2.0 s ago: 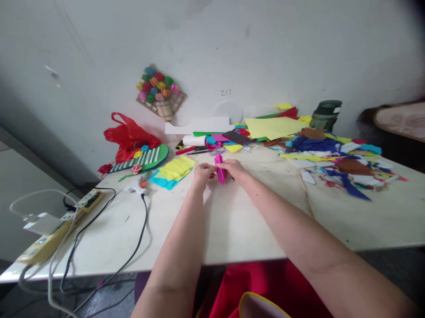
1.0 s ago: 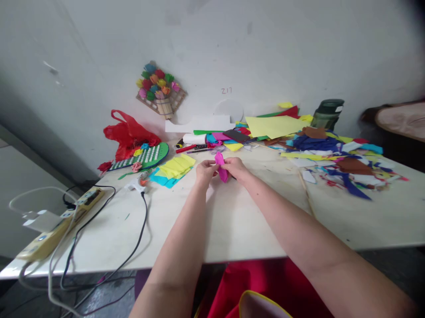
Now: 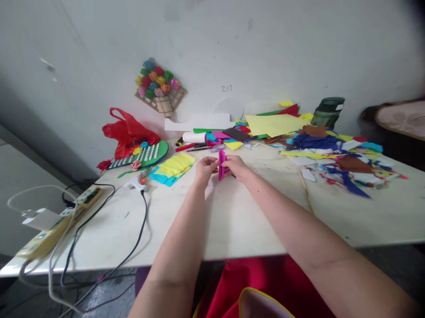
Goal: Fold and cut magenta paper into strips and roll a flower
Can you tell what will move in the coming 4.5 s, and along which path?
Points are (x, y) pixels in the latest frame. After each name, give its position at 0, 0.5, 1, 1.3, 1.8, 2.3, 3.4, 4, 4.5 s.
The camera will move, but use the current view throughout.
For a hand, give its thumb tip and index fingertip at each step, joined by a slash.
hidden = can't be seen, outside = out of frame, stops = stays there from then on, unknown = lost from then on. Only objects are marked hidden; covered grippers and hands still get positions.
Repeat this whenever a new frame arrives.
right hand: (221, 165)/(219, 162) (221, 165)/(219, 160) (223, 163)/(220, 160) (223, 163)/(221, 161) (220, 156)/(222, 161) (222, 156)/(227, 160) (224, 151)/(232, 158) (225, 149)/(230, 158) (232, 147)/(233, 152)

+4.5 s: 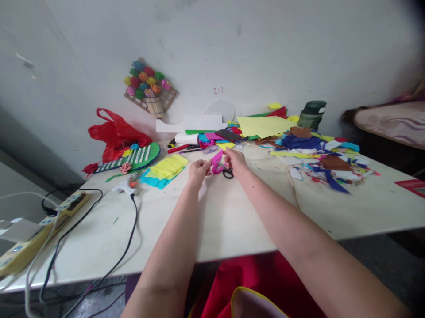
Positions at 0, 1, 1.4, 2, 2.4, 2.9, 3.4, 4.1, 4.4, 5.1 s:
magenta paper strip: (216, 162) (215, 163) (209, 159) (208, 160) (205, 159) (207, 162) (210, 164) (211, 159) (213, 159) (220, 161)
left hand: (214, 159)/(209, 166) (213, 161)/(210, 167) (208, 159)/(207, 165) (206, 161)/(205, 165) (203, 161)/(202, 164) (205, 163)/(204, 163) (207, 164)/(206, 165) (208, 160)/(208, 164) (211, 160)/(209, 165) (216, 166)/(212, 170)
right hand: (224, 148)/(225, 154) (223, 168)/(221, 164) (217, 165)/(217, 169) (218, 168)/(217, 171) (216, 168)/(216, 170) (217, 165)/(214, 164) (213, 169)/(210, 171) (213, 162)/(211, 164) (215, 159)/(213, 162) (222, 153)/(221, 155)

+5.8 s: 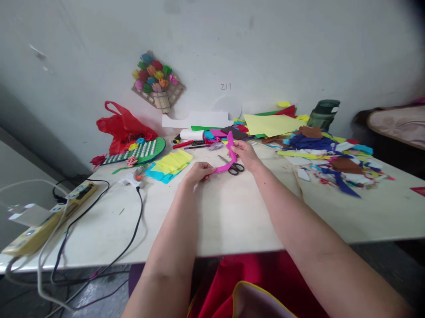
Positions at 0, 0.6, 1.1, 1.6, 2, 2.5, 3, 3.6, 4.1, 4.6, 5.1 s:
magenta paper strip: (231, 157) (222, 169) (217, 162) (216, 164) (216, 164) (216, 164) (215, 162) (214, 160) (212, 158) stops
left hand: (219, 170)/(213, 173) (217, 171)/(213, 172) (212, 157)/(211, 161) (211, 159)/(210, 162) (212, 159)/(211, 162) (211, 159)/(210, 161) (206, 151)/(210, 161) (212, 156)/(211, 159) stops
right hand: (229, 146)/(230, 148) (221, 171)/(222, 171) (218, 163)/(220, 164) (216, 165)/(217, 164) (216, 165)/(219, 163) (216, 164)/(219, 163) (215, 162)/(220, 162) (214, 160)/(215, 158) (213, 157)/(218, 163) (214, 156)/(218, 162) (220, 150)/(215, 162)

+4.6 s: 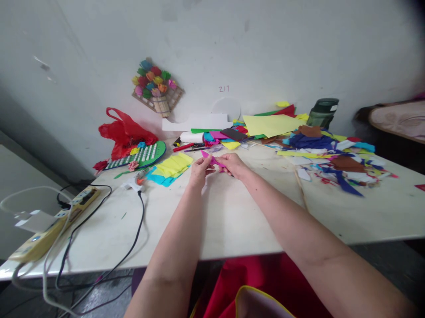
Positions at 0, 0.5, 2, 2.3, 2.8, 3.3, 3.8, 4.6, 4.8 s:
magenta paper strip: (212, 160) (213, 159) (210, 158) (209, 159) (221, 167) (222, 167) (222, 168) (209, 159) (211, 161)
black-handled scissors: (233, 174) (233, 174) (233, 174) (233, 174) (232, 170) (247, 170) (251, 163) stops
left hand: (212, 155)/(211, 162) (210, 156)/(209, 162) (214, 157)/(214, 162) (212, 157)/(211, 162) (225, 168)/(219, 171) (223, 168)/(219, 172) (224, 168)/(219, 172) (210, 157)/(209, 163) (213, 158)/(211, 165)
right hand: (214, 158)/(218, 164) (219, 152)/(215, 164) (214, 159)/(216, 166) (233, 152)/(230, 155) (232, 170)/(231, 164) (243, 163)/(245, 158) (231, 165)/(226, 165) (227, 159)/(225, 158) (225, 159)/(225, 157)

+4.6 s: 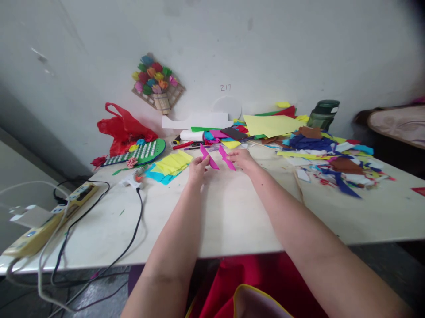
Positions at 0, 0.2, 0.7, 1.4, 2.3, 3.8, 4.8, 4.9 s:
magenta paper strip: (209, 158) (211, 160) (215, 163) (218, 164) (218, 163) (215, 162) (217, 167) (217, 167)
left hand: (210, 155)/(209, 161) (213, 157)/(211, 163) (217, 161)/(215, 166) (218, 164)/(216, 168) (219, 163)/(216, 167) (214, 160)/(215, 162) (216, 164)/(219, 165) (216, 164)/(219, 165)
right hand: (227, 158)/(224, 157) (225, 158)/(224, 156) (219, 159)/(220, 159) (218, 162)/(219, 161) (218, 162)/(220, 160) (211, 154)/(211, 159) unknown

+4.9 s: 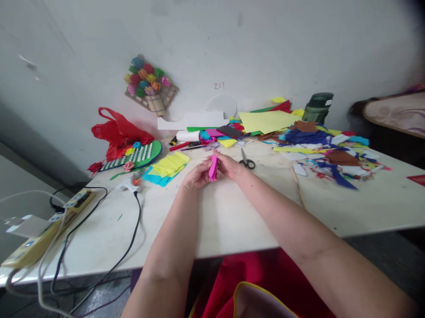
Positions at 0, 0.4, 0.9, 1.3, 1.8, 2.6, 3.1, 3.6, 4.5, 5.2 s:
magenta paper strip: (213, 166) (214, 166) (214, 167) (213, 166) (212, 164) (215, 160) (216, 160) (214, 157) (210, 151) (207, 148)
left hand: (213, 163)/(215, 164) (213, 163)/(216, 166) (214, 162)/(217, 165) (215, 162)/(215, 165) (214, 161)/(215, 161) (218, 159)/(215, 163) (218, 159)/(215, 163) (214, 158)/(212, 167) (210, 152)/(211, 160) (207, 151)/(209, 158)
right hand: (212, 148)/(209, 161) (210, 150)/(210, 161) (209, 152)/(207, 158) (209, 153)/(212, 159) (219, 145)/(213, 155) (214, 155)/(217, 159) (215, 154)/(217, 159) (212, 153)/(216, 159) (232, 147)/(229, 149) (236, 149)/(236, 146)

